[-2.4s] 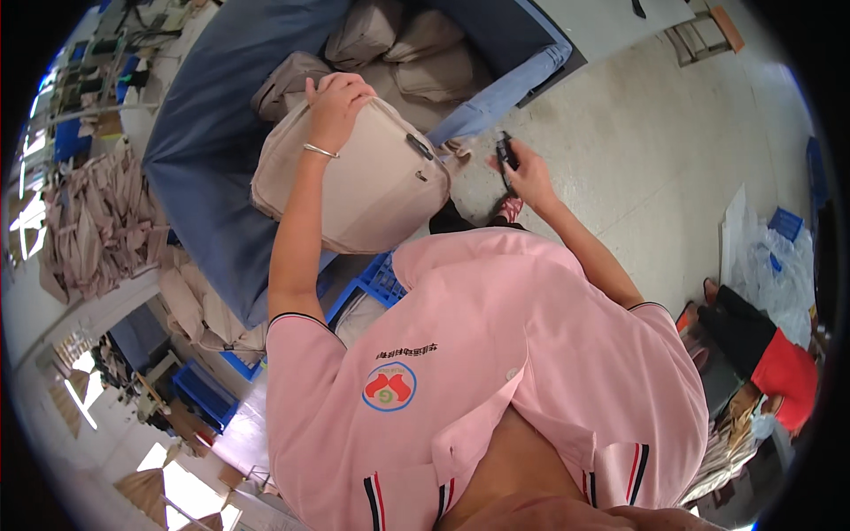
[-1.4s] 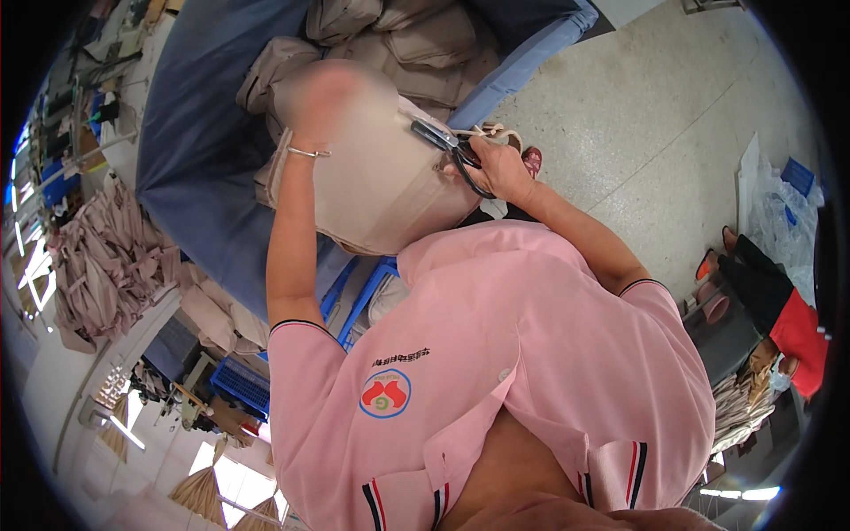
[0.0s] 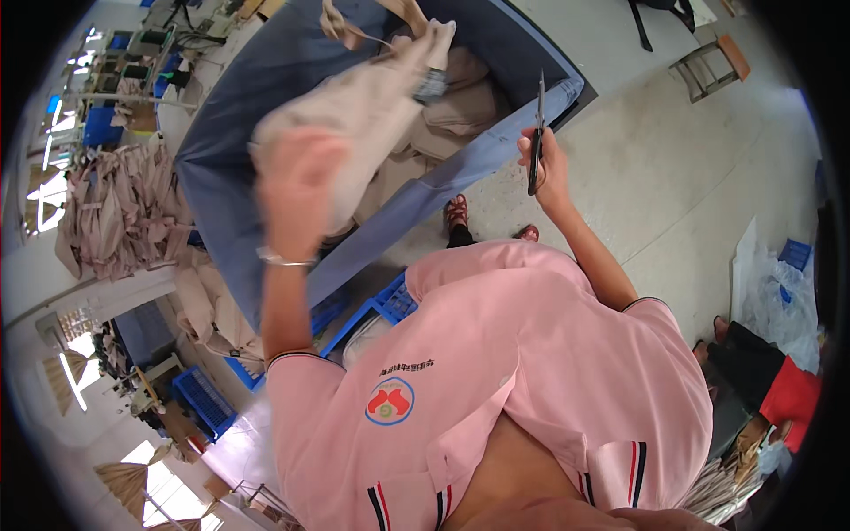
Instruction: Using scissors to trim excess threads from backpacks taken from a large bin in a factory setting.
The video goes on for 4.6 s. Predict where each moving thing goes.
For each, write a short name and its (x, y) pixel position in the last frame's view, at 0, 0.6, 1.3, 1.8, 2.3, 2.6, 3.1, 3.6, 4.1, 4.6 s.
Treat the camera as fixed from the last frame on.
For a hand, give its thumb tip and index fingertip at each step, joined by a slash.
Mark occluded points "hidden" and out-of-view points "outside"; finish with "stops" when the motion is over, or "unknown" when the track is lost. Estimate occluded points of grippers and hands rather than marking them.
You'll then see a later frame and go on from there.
black-handled scissors: (538, 137) (542, 165) (549, 161) (446, 144) (475, 120) (506, 84) (537, 89) (530, 102) (523, 89) (541, 83)
beige backpack: (352, 122) (448, 153) (480, 147) (339, 319) (400, 359) (400, 359) hidden hidden hidden hidden
beige backpack: (462, 66) (462, 66) (462, 66) (462, 66) (462, 66) (462, 66) (462, 66) (438, 56) (420, 38) outside
left hand: (311, 149)/(310, 142) (536, 242)/(539, 232) (403, 173)/(393, 167) (331, 404)/(318, 408) (386, 409)/(388, 413) (302, 258)/(307, 258) (427, 109)/(431, 116) (427, 88)/(427, 96) (409, 80)/(406, 84) (347, 60)/(355, 54)
right hand: (516, 136)/(525, 136) (518, 171)/(539, 172) (532, 157)/(535, 155) (440, 168)/(443, 161) (472, 140)/(473, 132) (500, 98)/(514, 89) (526, 93)/(543, 88) (524, 108)/(535, 98) (518, 100)/(528, 86) (522, 75)/(524, 89)

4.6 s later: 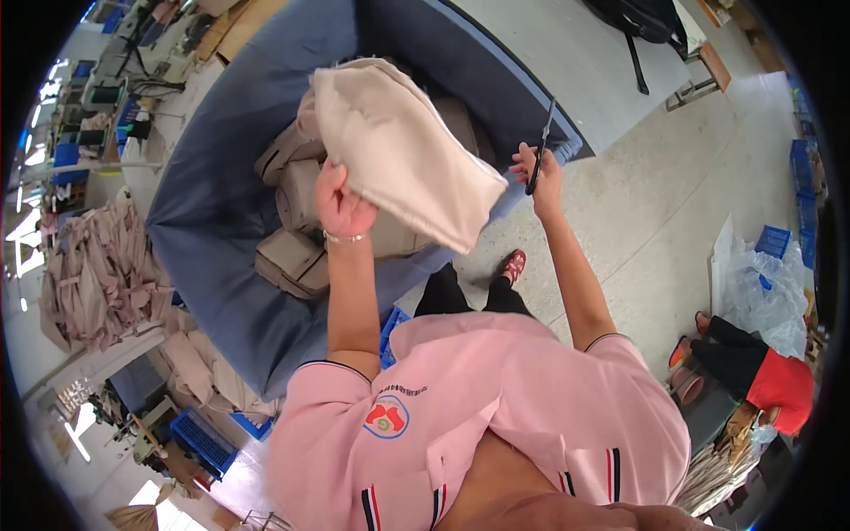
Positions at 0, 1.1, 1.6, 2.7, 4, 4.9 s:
black-handled scissors: (541, 151) (555, 203) (545, 172) (548, 234) (546, 219) (502, 199)
beige backpack: (405, 153) (477, 225) (474, 222) (473, 224) (469, 215) (431, 246)
left hand: (342, 163)/(351, 156) (422, 303)/(423, 292) (426, 263)/(413, 251) (424, 267)/(415, 253) (411, 278)/(411, 275) (405, 168)/(403, 157)
right hand: (522, 146)/(522, 156) (539, 219)/(560, 210) (540, 191)/(549, 185) (536, 251)/(564, 249) (532, 225)/(549, 233) (497, 221)/(508, 208)

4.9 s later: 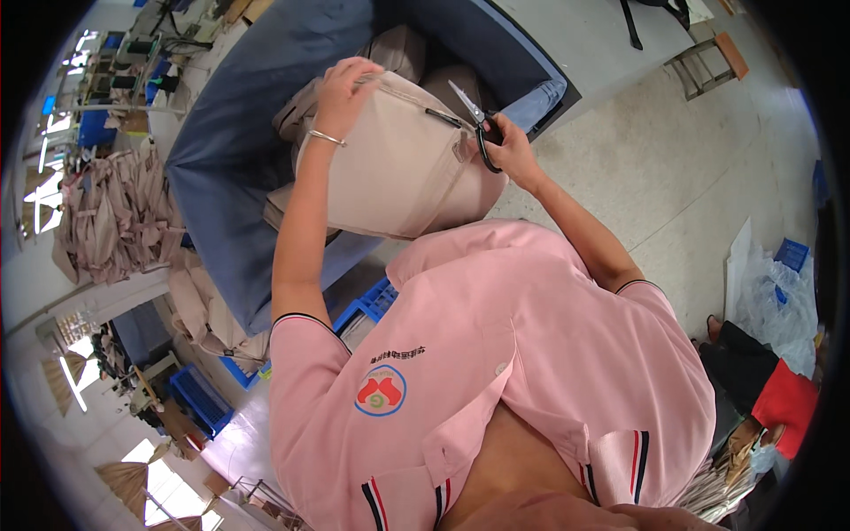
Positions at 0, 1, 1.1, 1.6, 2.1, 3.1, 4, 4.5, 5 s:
black-handled scissors: (479, 123) (456, 138) (453, 137) (467, 133) (464, 122) (462, 147) (437, 126) (472, 98) (497, 103)
beige backpack: (405, 159) (385, 155) (384, 155) (369, 173) (291, 313) (309, 289) (294, 453) (291, 376) hidden
left hand: (379, 81)/(379, 74) (384, 105)/(383, 100) (383, 106)/(382, 101) (369, 129)/(367, 120) (291, 319)/(285, 318) (371, 286)/(366, 288) (314, 466)/(308, 469) (266, 300)/(267, 299) (425, 147)/(426, 153)
right hand: (473, 143)/(487, 134) (459, 155)/(479, 132) (454, 155)/(475, 135) (454, 144)/(470, 141) (453, 131)/(464, 140) (450, 158)/(464, 165) (441, 123)/(457, 131) (468, 110)/(484, 105) (492, 113)/(504, 102)

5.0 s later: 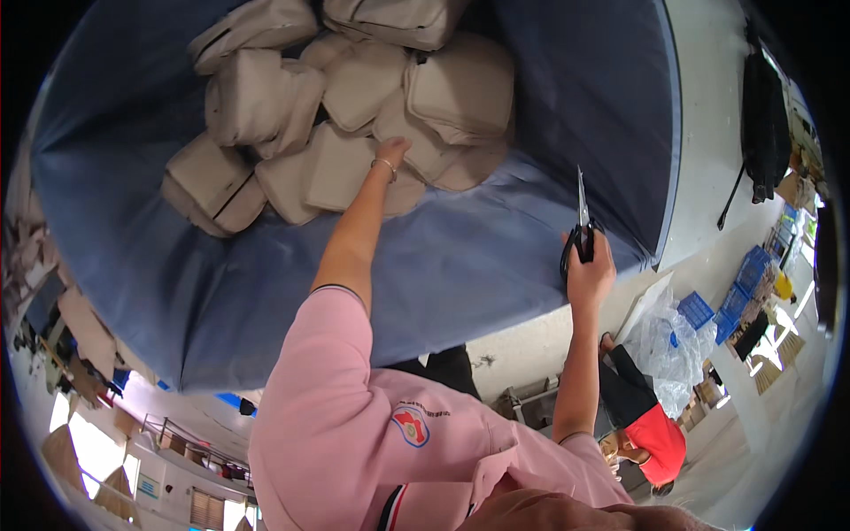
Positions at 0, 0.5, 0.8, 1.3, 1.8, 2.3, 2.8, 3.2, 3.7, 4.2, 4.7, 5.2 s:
black-handled scissors: (583, 228) (582, 240) (592, 230) (617, 323) (576, 322) (580, 319) (559, 325) (556, 315) (625, 344) (539, 319) (520, 316) (516, 315)
beige backpack: (461, 88) (472, 83) (483, 108) (550, 424) (526, 367) (526, 350) (526, 353) (523, 348) (523, 516) (471, 409) (463, 393) (466, 393)
left hand: (410, 140)/(405, 143) (439, 97)/(434, 102) (432, 83)/(431, 80) (382, 419)/(386, 395) (415, 372)/(413, 364) (419, 337)/(402, 311) (419, 342)/(407, 311) (417, 344)/(406, 316) (418, 500)/(420, 503) (500, 312)/(527, 281) (505, 280)/(506, 263) (505, 281)/(506, 266)
right hand: (569, 238)/(591, 232) (564, 248)/(588, 243) (574, 237)/(597, 237) (600, 332)/(595, 319) (560, 332)/(569, 320) (567, 326)/(566, 319) (545, 342)/(560, 327) (544, 327)/(553, 322) (608, 347)/(608, 340) (521, 339)/(534, 315) (509, 338)/(528, 308) (502, 336)/(517, 309)

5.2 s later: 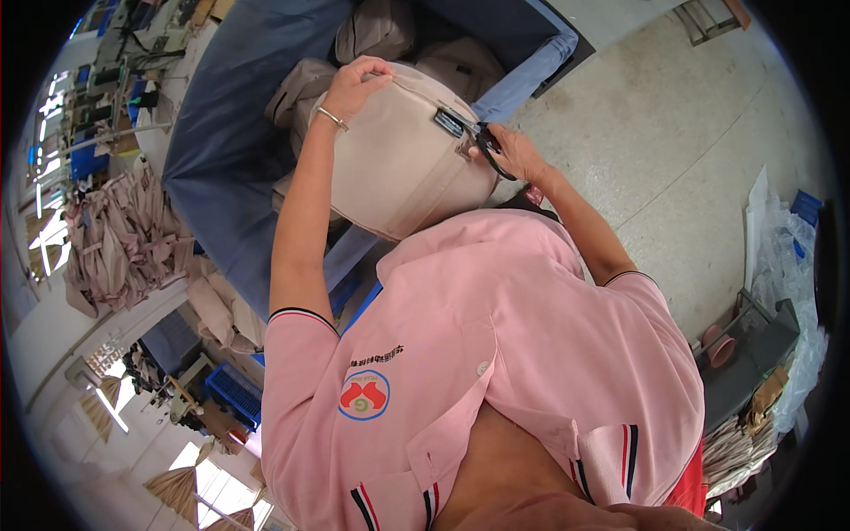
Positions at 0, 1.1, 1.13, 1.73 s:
black-handled scissors: (483, 138) (462, 122) (456, 121) (560, 111)
beige backpack: (401, 153) (395, 146) (390, 150) (315, 115)
left hand: (389, 80)/(390, 76) (338, 84)/(341, 82) (330, 98)/(333, 97) (199, 140)/(199, 128)
right hand: (472, 151)/(493, 142) (448, 131)/(476, 121) (444, 131)/(471, 122) (551, 106)/(540, 117)

